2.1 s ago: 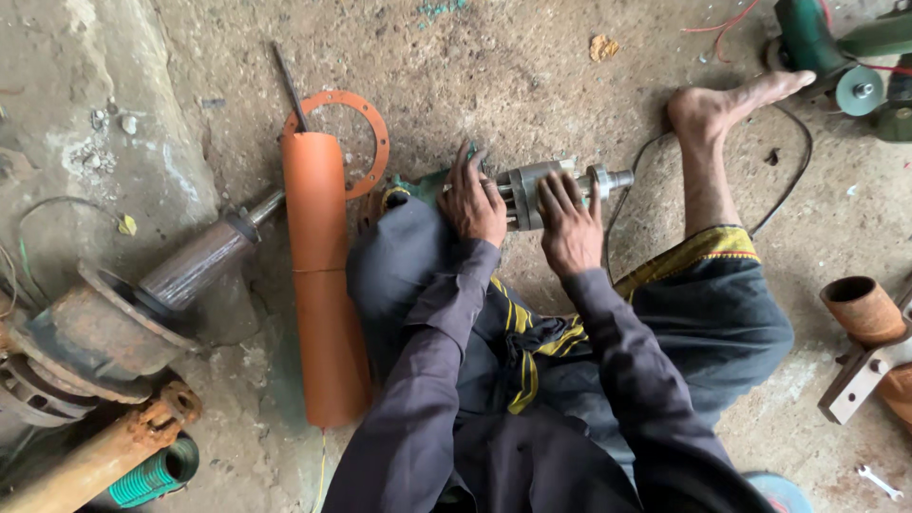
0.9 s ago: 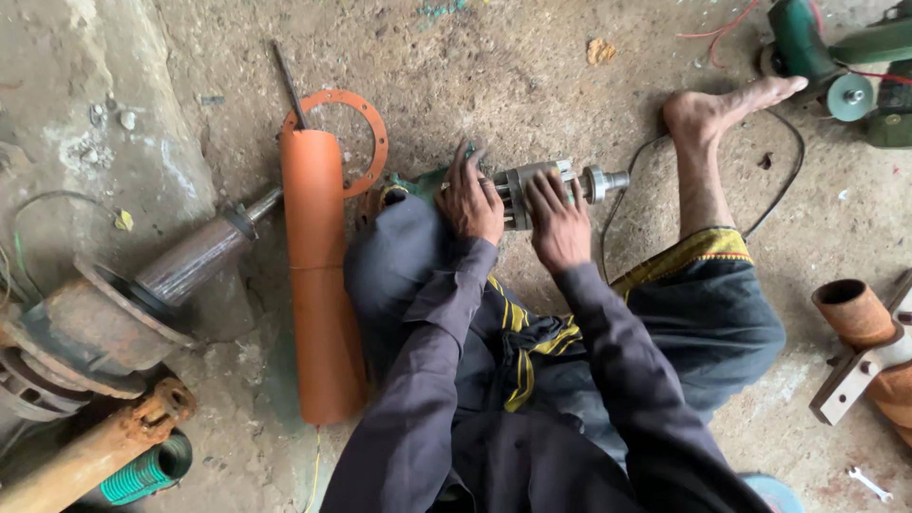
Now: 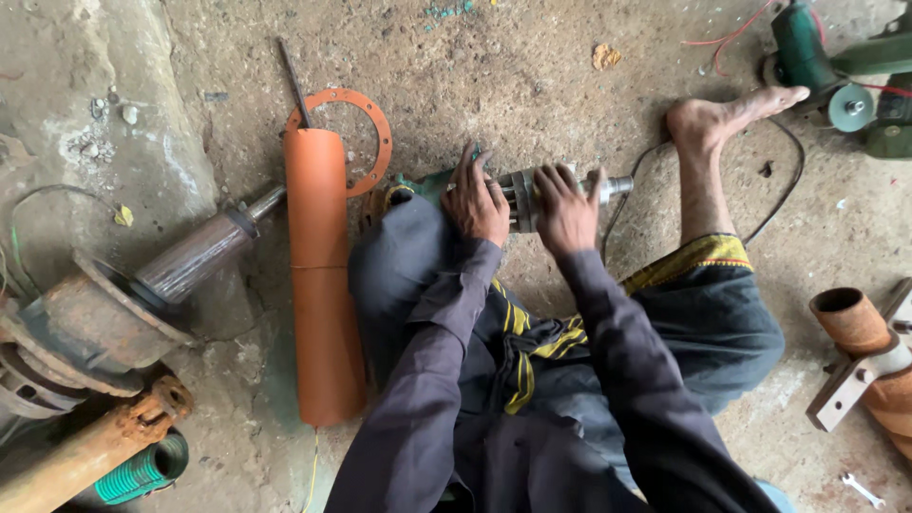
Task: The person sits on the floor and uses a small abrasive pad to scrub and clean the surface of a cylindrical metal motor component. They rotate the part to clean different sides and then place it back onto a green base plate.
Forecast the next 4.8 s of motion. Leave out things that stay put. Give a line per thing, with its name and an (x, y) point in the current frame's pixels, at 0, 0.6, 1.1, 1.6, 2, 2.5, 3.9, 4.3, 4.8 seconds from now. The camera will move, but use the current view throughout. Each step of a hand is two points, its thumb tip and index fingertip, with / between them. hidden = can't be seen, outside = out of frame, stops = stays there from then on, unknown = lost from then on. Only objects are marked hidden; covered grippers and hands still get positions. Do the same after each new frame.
small yellow abrasive pad: (556, 192) (560, 198) (541, 214) (540, 210) (539, 207) hidden (539, 194) hidden hidden
right hand: (535, 191)/(539, 173) (546, 226)/(544, 197) (528, 227)/(516, 204) (520, 172)/(515, 167) (534, 231)/(524, 202) (507, 188)/(511, 186) (517, 219)/(523, 187) (511, 216)/(512, 178) (536, 189)/(556, 167)

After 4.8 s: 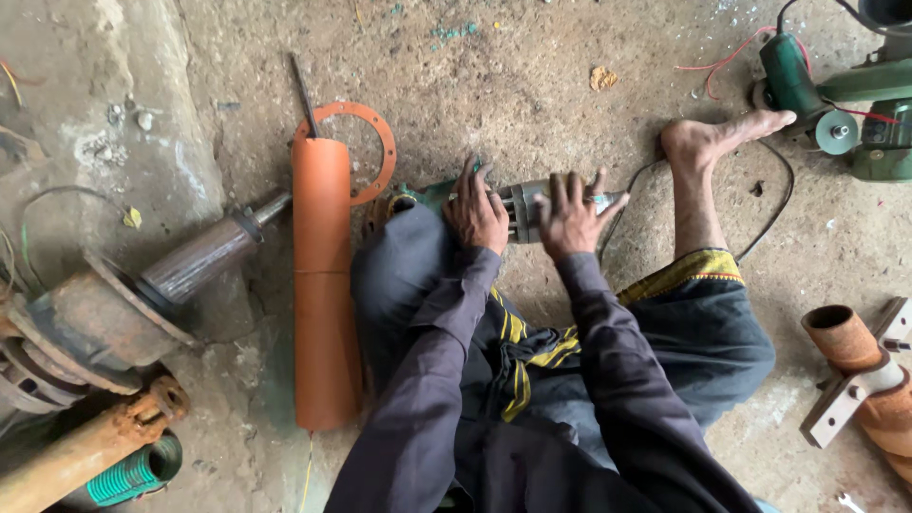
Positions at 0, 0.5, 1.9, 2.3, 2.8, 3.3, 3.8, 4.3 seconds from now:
small yellow abrasive pad: hidden hidden (546, 207) (526, 208) (541, 190) (541, 192) (533, 201) (555, 200)
right hand: (534, 201)/(553, 180) (512, 216)/(509, 184) (516, 238)/(534, 201) (513, 246)/(521, 203) (522, 195)/(530, 187) (514, 212)/(529, 175) (525, 239)/(528, 196) (533, 231)/(548, 198)

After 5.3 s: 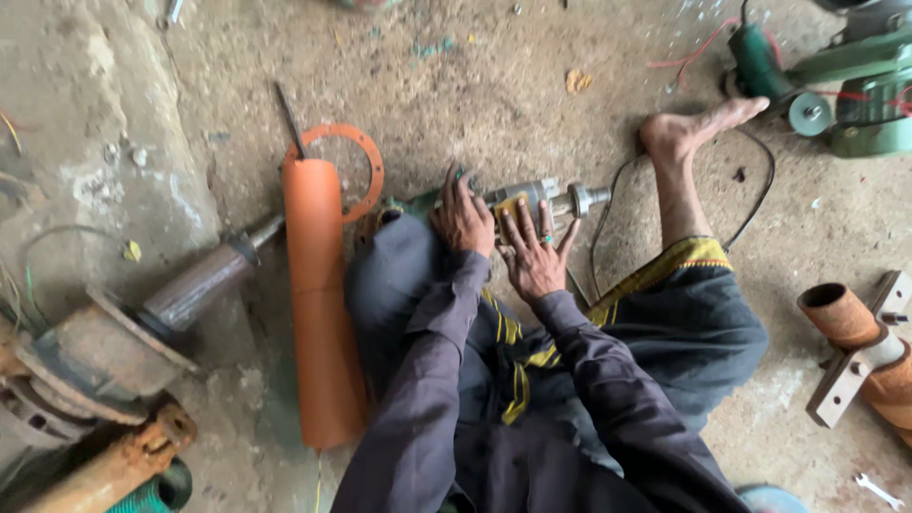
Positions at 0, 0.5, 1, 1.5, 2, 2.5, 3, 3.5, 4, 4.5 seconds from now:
small yellow abrasive pad: (510, 217) (515, 204) (540, 196) (530, 211) (518, 209) (531, 202) (546, 194) (526, 217) (520, 219) hidden
right hand: (502, 248)/(507, 212) (513, 232)/(508, 199) (519, 221)/(538, 188) (530, 239)/(519, 206) (532, 231)/(507, 205) (528, 230)/(518, 195) (530, 217)/(536, 190) (530, 240)/(508, 212) (517, 249)/(507, 222) (506, 197)/(498, 176)

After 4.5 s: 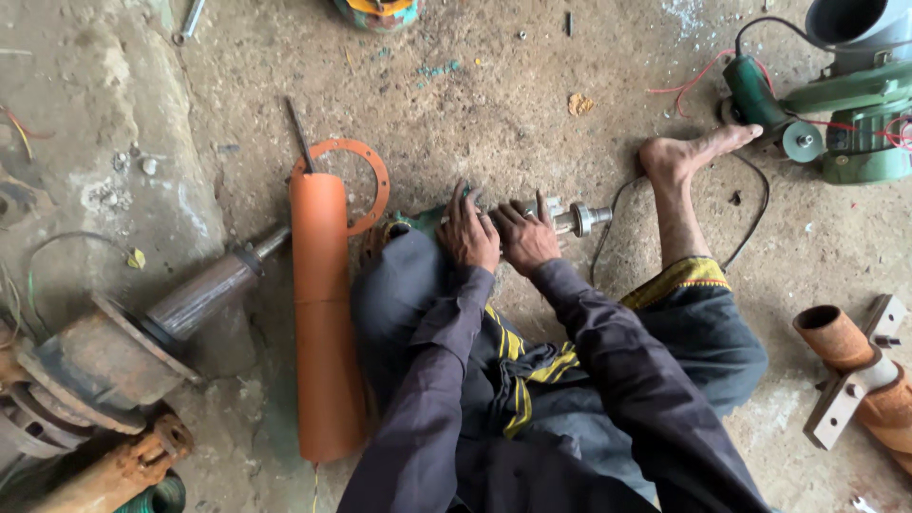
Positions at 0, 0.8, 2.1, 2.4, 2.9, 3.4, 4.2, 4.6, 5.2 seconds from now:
small yellow abrasive pad: hidden hidden hidden hidden hidden hidden (552, 228) (529, 246) hidden
right hand: (506, 214)/(497, 193) (511, 195)/(517, 204) (499, 222)/(492, 204) (503, 229)/(498, 214) (528, 228)/(519, 202) (532, 230)/(536, 204) (535, 256)/(539, 227) (518, 276)/(514, 246) (500, 196)/(509, 205)

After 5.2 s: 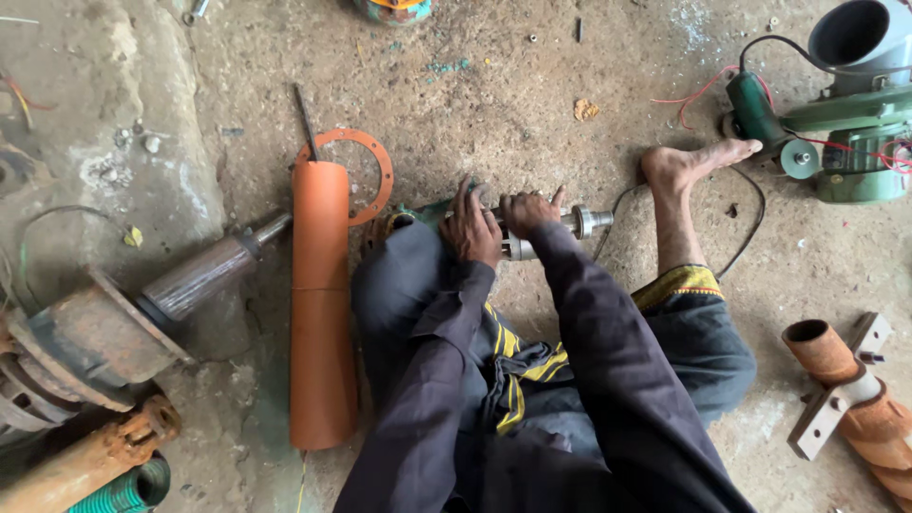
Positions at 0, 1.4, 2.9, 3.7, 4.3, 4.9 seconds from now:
cylindrical metal motor rotor: (532, 231) (532, 223) (536, 221) (536, 226) (540, 234) (555, 238)
small yellow abrasive pad: hidden (550, 211) (527, 236) hidden hidden hidden
left hand: (487, 210)/(484, 185) (486, 209)/(484, 183) (489, 211)/(488, 184) (490, 211)/(488, 185) (491, 220)/(490, 200) (498, 213)/(502, 196)
right hand: (504, 195)/(512, 204) (519, 238)/(537, 203) (506, 269)/(510, 232) (516, 226)/(524, 213) (494, 208)/(514, 222) (515, 279)/(533, 233)

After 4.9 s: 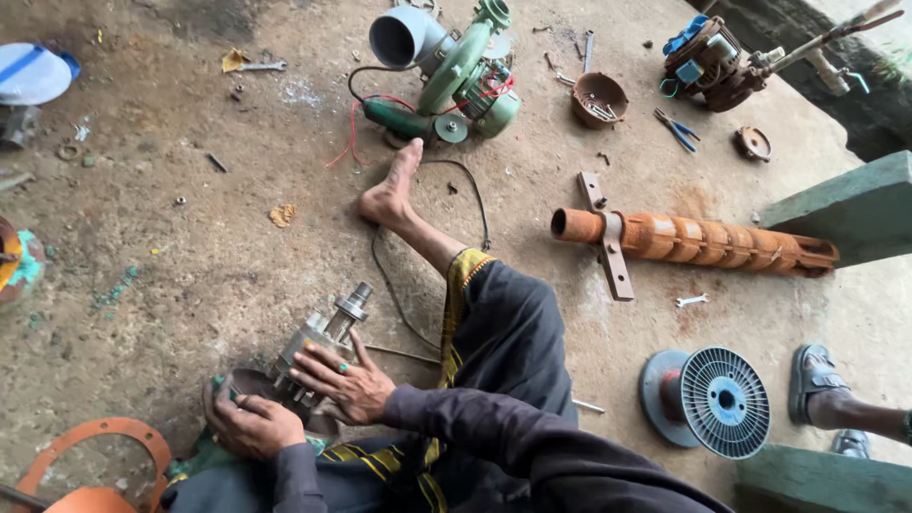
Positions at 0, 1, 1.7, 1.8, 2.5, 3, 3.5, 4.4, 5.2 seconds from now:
cylindrical metal motor rotor: (312, 358) (306, 356) (303, 358) (301, 354) (302, 359) (300, 356) (298, 364) (294, 371) (293, 374)
left hand: (238, 395)/(229, 379) (236, 397)/(226, 379) (226, 397)/(217, 383) (227, 398)/(218, 383) (230, 398)/(219, 381) (234, 394)/(225, 376) (233, 396)/(218, 379) (233, 407)/(209, 392) (227, 407)/(203, 394)
right hand: (317, 417)/(292, 372) (260, 370)/(287, 347) (288, 405)/(281, 356) (262, 380)/(272, 347) (294, 405)/(274, 373) (289, 400)/(274, 361) (256, 383)/(274, 370) (240, 370)/(271, 364) (221, 370)/(262, 365)

